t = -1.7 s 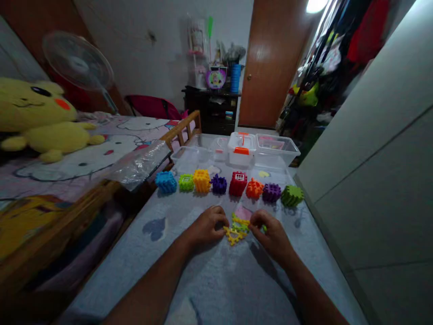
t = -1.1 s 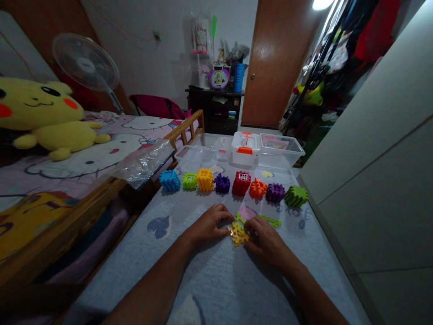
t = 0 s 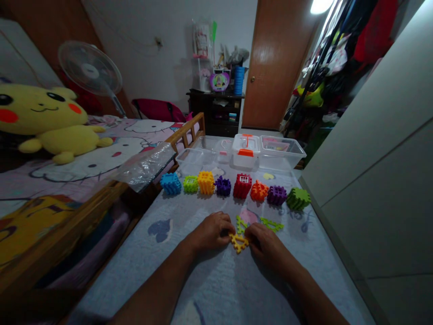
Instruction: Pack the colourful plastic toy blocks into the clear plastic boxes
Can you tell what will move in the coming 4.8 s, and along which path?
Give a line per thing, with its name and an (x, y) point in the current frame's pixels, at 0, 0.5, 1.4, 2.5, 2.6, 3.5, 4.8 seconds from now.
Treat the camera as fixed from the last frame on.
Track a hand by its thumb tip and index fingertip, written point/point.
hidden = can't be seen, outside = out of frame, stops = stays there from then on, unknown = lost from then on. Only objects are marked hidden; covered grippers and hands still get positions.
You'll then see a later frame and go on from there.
yellow triangular toy pieces: (239, 242) (233, 228) (207, 173) stops
lime green triangular toy piece: (272, 226) (272, 226) (272, 226) (273, 226) (271, 226) (265, 228) (241, 226)
left hand: (230, 238)/(237, 239) (222, 229)/(227, 227) (200, 178)/(202, 178) (230, 218)/(235, 216) (230, 218)/(234, 216) (236, 232)/(246, 215) (230, 227)/(244, 221)
right hand: (253, 242)/(247, 244) (259, 233)/(251, 229) (258, 236)/(250, 235) (272, 232)/(269, 222) (271, 234)/(267, 225) (270, 232)/(261, 226) (246, 228)/(235, 220)

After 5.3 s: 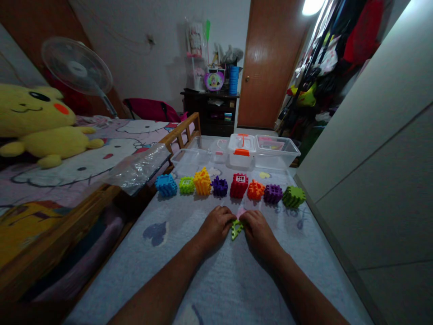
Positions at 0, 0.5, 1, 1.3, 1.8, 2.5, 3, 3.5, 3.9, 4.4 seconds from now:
lime green triangular toy piece: (236, 228) (236, 228) (231, 220) (230, 219) (230, 214) (229, 214) (234, 216) (243, 212) (244, 215) (242, 216)
left hand: (232, 223)/(238, 223) (231, 223)/(236, 222) (225, 216)/(229, 216) (223, 216)/(228, 216) (222, 213)/(226, 211) (222, 213)/(227, 211) (226, 215)/(231, 214) (234, 212)/(239, 212) (236, 218)/(239, 215) (240, 229)/(238, 224)
right hand: (246, 224)/(238, 225) (248, 224)/(240, 221) (247, 225)/(246, 228) (252, 216)/(250, 221) (246, 221)/(241, 215) (253, 214)/(250, 217) (260, 214)/(255, 210) (246, 221)/(244, 219) (242, 224)/(244, 229) (241, 225)/(240, 229)

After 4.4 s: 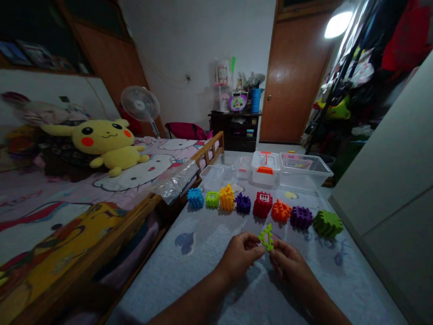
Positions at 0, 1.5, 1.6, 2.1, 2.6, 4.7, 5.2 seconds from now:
lime green triangular toy piece: (267, 237) (263, 237) (262, 237) (254, 231) (211, 199) (213, 194) (213, 194)
left hand: (265, 251)/(263, 245) (265, 250)/(267, 249) (264, 249)/(267, 249) (254, 244)/(254, 245) (209, 207)/(210, 207) (216, 201)/(216, 202) (214, 204)/(214, 203)
right hand: (266, 247)/(265, 252) (261, 249)/(264, 257) (261, 249)/(264, 258) (261, 251)/(264, 258) (260, 254)/(264, 258) (261, 259)/(263, 261) (262, 259)/(263, 260)

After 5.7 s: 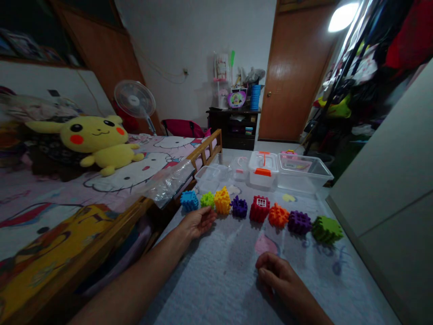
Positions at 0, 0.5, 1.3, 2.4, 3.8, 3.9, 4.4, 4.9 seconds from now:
small clear plastic box: (208, 176) (208, 176) (211, 176) (231, 252) (249, 258) (249, 258) (246, 261) (248, 262)
left hand: (210, 208)/(212, 210) (215, 220)/(215, 223) (208, 183)/(211, 183) (236, 277)/(231, 285) (211, 247)/(217, 244) (214, 247)/(219, 246) (223, 260)/(229, 262) (223, 262)/(229, 265)
right hand: (256, 272)/(258, 270) (256, 271)/(258, 271) (256, 269)/(259, 271) (256, 268)/(259, 272) (267, 257)/(260, 243) (265, 258)/(259, 240) (258, 294)/(260, 243) (257, 287)/(261, 241)

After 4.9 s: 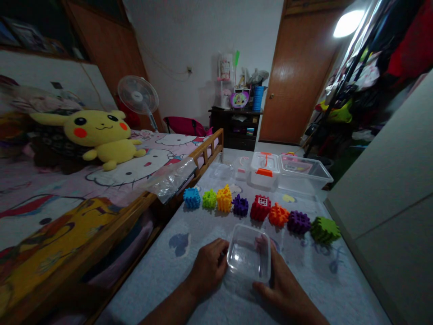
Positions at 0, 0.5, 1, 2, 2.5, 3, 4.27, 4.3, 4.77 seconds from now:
stack of lime green toy pieces: (210, 200) (210, 200) (210, 200) (213, 202) (213, 202) (212, 201) (256, 256) (256, 256) (254, 260)
left hand: (225, 257)/(230, 260) (224, 251)/(231, 251) (206, 212)/(215, 184) (209, 209)/(216, 195) (209, 208)/(215, 198) (212, 206)/(215, 197) (250, 260)/(260, 245) (249, 260)/(260, 244) (250, 267)/(264, 251)

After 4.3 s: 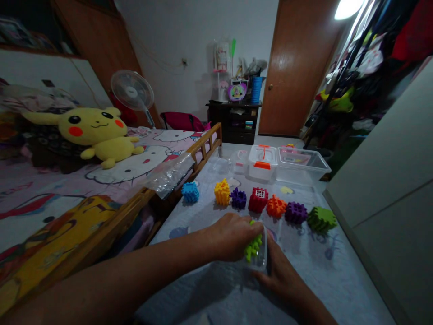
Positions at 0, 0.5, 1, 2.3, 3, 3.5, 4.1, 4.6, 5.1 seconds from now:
stack of lime green toy pieces: (252, 246) (251, 250) (250, 251) (245, 246) (242, 247) (190, 225) (181, 220) (178, 220) (177, 220)
small clear plastic box: (252, 250) (248, 250) (247, 250) (245, 249) (242, 247) (186, 226) (176, 223) stops
left hand: (246, 249)/(257, 235) (248, 256)/(262, 240) (250, 257)/(262, 236) (236, 226)/(240, 224) (223, 237)/(228, 225) (173, 217)/(176, 209) (165, 213)/(169, 205) (165, 212)/(169, 205) (165, 198)/(166, 194)

